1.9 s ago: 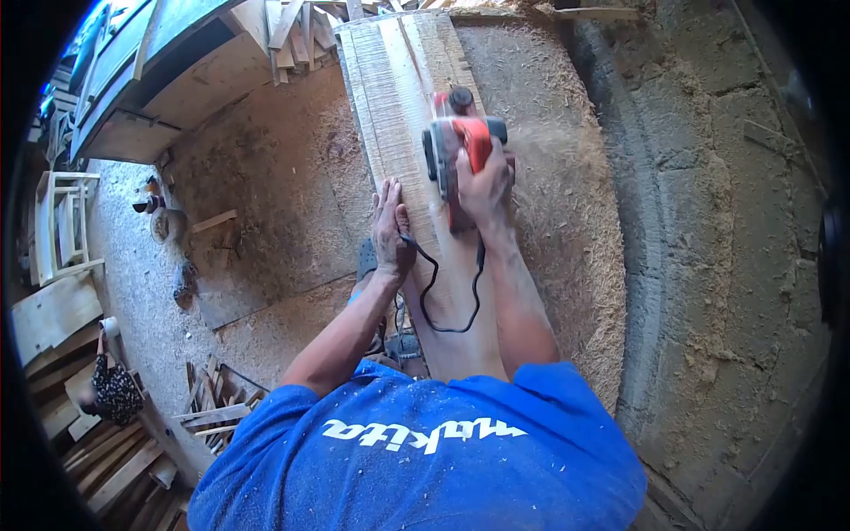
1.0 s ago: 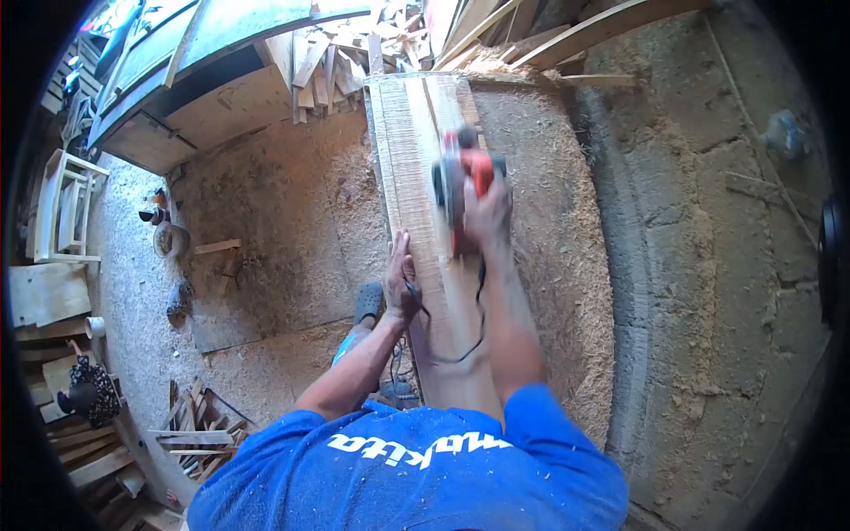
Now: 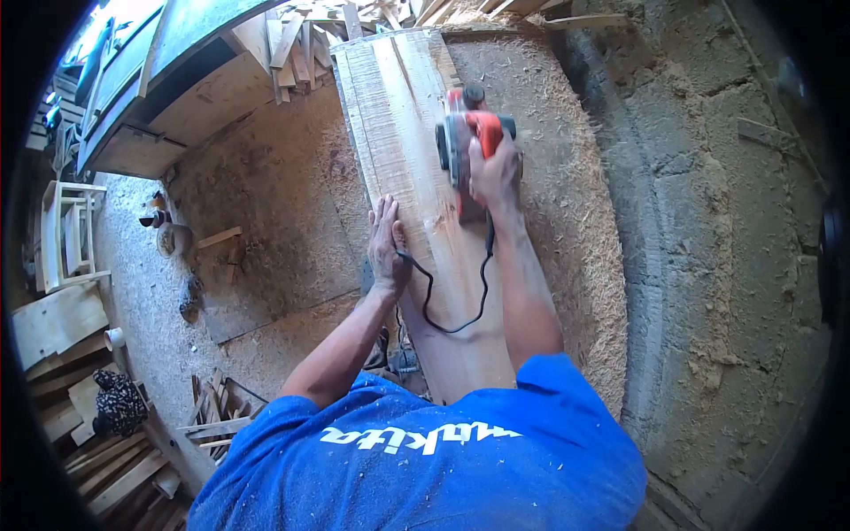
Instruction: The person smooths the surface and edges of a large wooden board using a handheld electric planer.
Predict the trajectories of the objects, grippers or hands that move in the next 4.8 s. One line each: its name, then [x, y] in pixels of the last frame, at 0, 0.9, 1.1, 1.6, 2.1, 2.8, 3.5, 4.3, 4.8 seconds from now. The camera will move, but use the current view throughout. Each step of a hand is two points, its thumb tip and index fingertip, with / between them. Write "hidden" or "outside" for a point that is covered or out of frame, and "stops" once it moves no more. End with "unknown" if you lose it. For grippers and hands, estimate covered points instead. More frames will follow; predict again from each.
red handheld electric planer: [473, 143] [452, 135] [472, 286] [457, 248] [424, 82] [431, 127] [477, 267] [436, 18] [469, 200]
black power cord: [441, 328] [441, 328] [419, 380] [425, 373] [436, 262] [434, 318] [426, 371] [459, 195] [430, 356]
right hand: [472, 140]/[490, 126] [453, 131]/[466, 114] [472, 305]/[491, 285] [454, 268]/[469, 249] [419, 73]/[427, 59] [433, 125]/[442, 108] [476, 286]/[494, 266] [432, 5]/[447, 8] [469, 205]/[483, 188]

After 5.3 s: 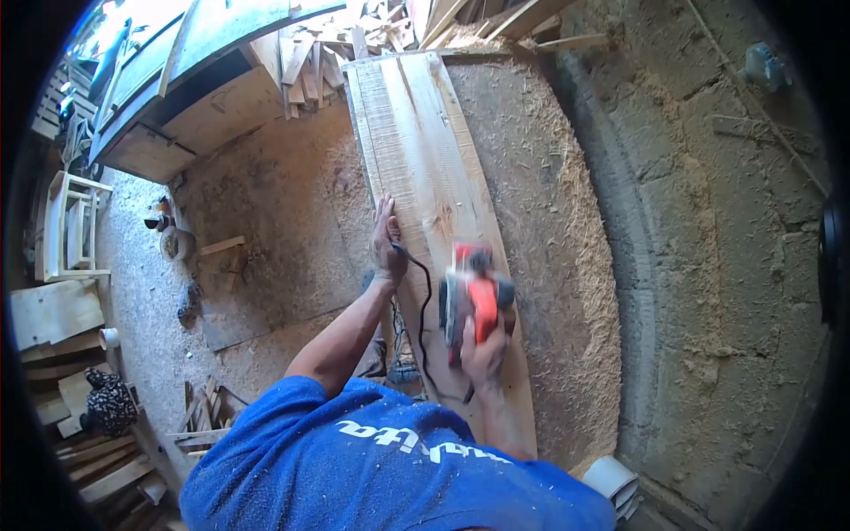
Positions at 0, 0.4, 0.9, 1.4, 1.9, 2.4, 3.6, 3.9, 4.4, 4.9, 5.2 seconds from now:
red handheld electric planer: [474, 297] [455, 129] [432, 43] [455, 240] [443, 247] [407, 82] [460, 271] [444, 149] [422, 52] [457, 189] [482, 351]
black power cord: [422, 345] [434, 303] [451, 204] [417, 361] [416, 348] [426, 244] [418, 364] [423, 313] [446, 211] [421, 338] [423, 333]
right hand: [469, 319]/[486, 303] [450, 126]/[463, 118] [425, 30]/[442, 38] [455, 253]/[469, 236] [441, 264]/[455, 249] [399, 73]/[414, 61] [458, 290]/[476, 275] [445, 145]/[453, 136] [416, 39]/[431, 42] [456, 192]/[475, 175] [475, 371]/[491, 359]

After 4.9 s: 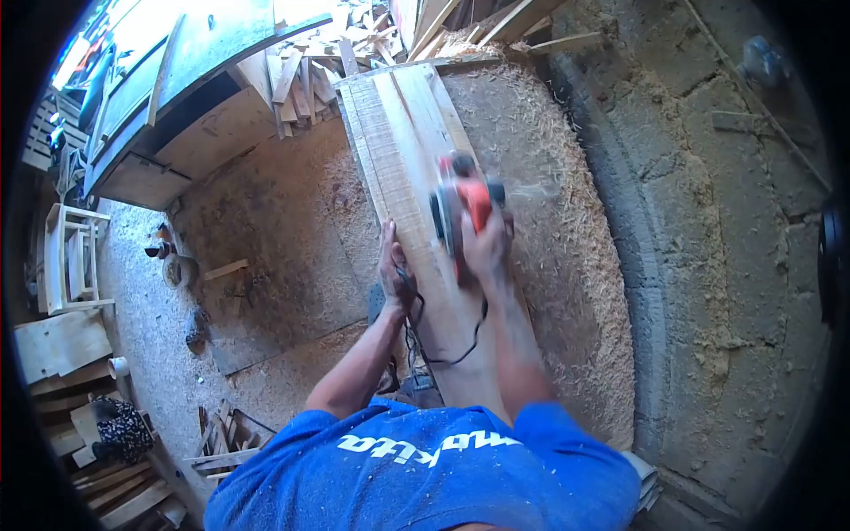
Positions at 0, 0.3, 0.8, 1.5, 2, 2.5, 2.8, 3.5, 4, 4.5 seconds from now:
red handheld electric planer: [465, 210] [500, 369] [476, 179] [434, 79] [521, 345] [509, 251] [472, 165] [484, 422] [421, 332] [350, 129]
black power cord: [438, 361] [440, 354] [452, 341] [473, 242] [457, 347] [463, 371] [467, 314] [409, 410] [369, 349] [343, 254]
left hand: [397, 243]/[393, 223] [405, 241]/[397, 223] [403, 241]/[396, 223] [402, 240]/[396, 224] [404, 240]/[399, 224] [405, 239]/[400, 224] [402, 239]/[398, 224] [378, 336]/[378, 312] [313, 355]/[318, 337] [284, 314]/[290, 305]
right hand: [464, 213]/[482, 193] [494, 389]/[509, 375] [474, 179]/[479, 167] [430, 65]/[440, 65] [521, 364]/[529, 352] [510, 256]/[517, 242] [471, 131]/[481, 126] [483, 444]/[495, 430] [421, 347]/[431, 329] [341, 122]/[359, 110]

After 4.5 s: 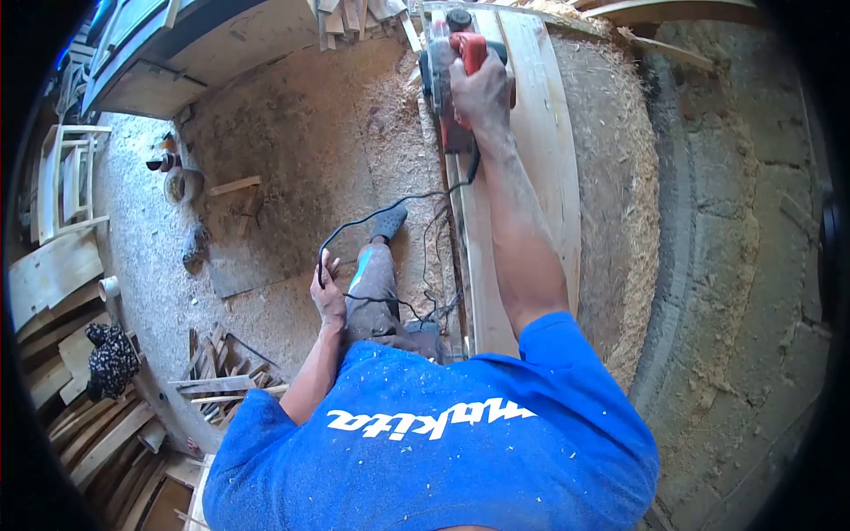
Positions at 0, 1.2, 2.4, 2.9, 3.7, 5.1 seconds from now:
red handheld electric planer: [461, 69] [486, 294] [497, 196] [517, 215] [502, 48] [455, 18]
black power cord: [398, 202] [411, 267] [393, 194] [414, 217] [419, 147] [394, 132]
left hand: [320, 265]/[325, 251] [376, 247]/[385, 243] [341, 186]/[344, 174] [360, 198]/[361, 186] [330, 199]/[330, 191] [324, 203]/[326, 201]
right hand: [453, 58]/[475, 49] [481, 326]/[500, 311] [495, 217]/[521, 200] [513, 241]/[531, 229] [505, 36]/[525, 31] outside

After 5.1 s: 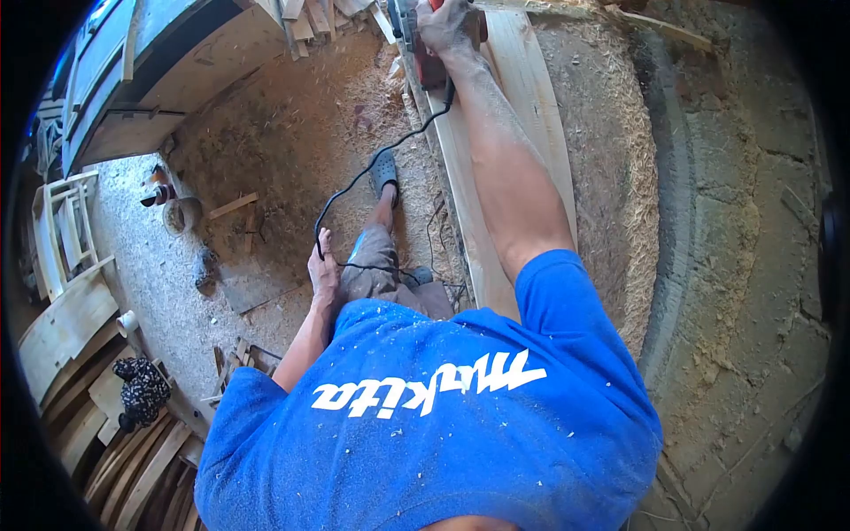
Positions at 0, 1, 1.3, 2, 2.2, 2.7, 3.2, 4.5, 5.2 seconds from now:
red handheld electric planer: [428, 33] [497, 162] [478, 33] [508, 296] [504, 346] [529, 111] [510, 47] [504, 55] [513, 314]
black power cord: [382, 151] [411, 222] [406, 174] [481, 380] [486, 346] [497, 242] [480, 158] [475, 169] [482, 388]
left hand: [326, 237]/[327, 231] [359, 242]/[360, 235] [354, 242]/[353, 238] [377, 150]/[359, 127] [451, 78]/[433, 51] [447, 69]/[433, 46] [445, 67]/[433, 44] [440, 65]/[428, 44] [459, 80]/[465, 53]
right hand: [421, 0]/outside [495, 171]/[519, 152] [475, 16]/[487, 5] [499, 325]/[523, 308] [496, 373]/[515, 361] [529, 116]/[544, 99] [512, 31]/[530, 23] [502, 36]/[512, 22] [501, 344]/[521, 330]

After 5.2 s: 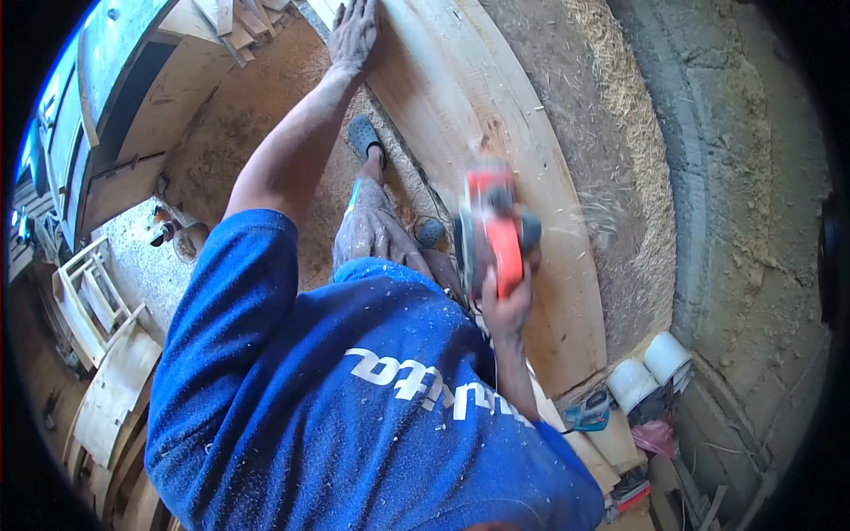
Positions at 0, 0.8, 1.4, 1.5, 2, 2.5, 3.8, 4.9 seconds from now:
red handheld electric planer: [494, 232] [453, 35] outside [438, 30] [512, 303] [490, 88] [534, 234] outside
black power cord: [478, 325] [447, 170] [420, 86] [449, 147] [467, 183] [484, 221] hidden [423, 56]
right hand: [488, 269]/[510, 250] [448, 38]/[462, 18] outside [437, 27]/[450, 1] [503, 340]/[520, 326] [485, 92]/[500, 71] [531, 264]/[547, 247] outside

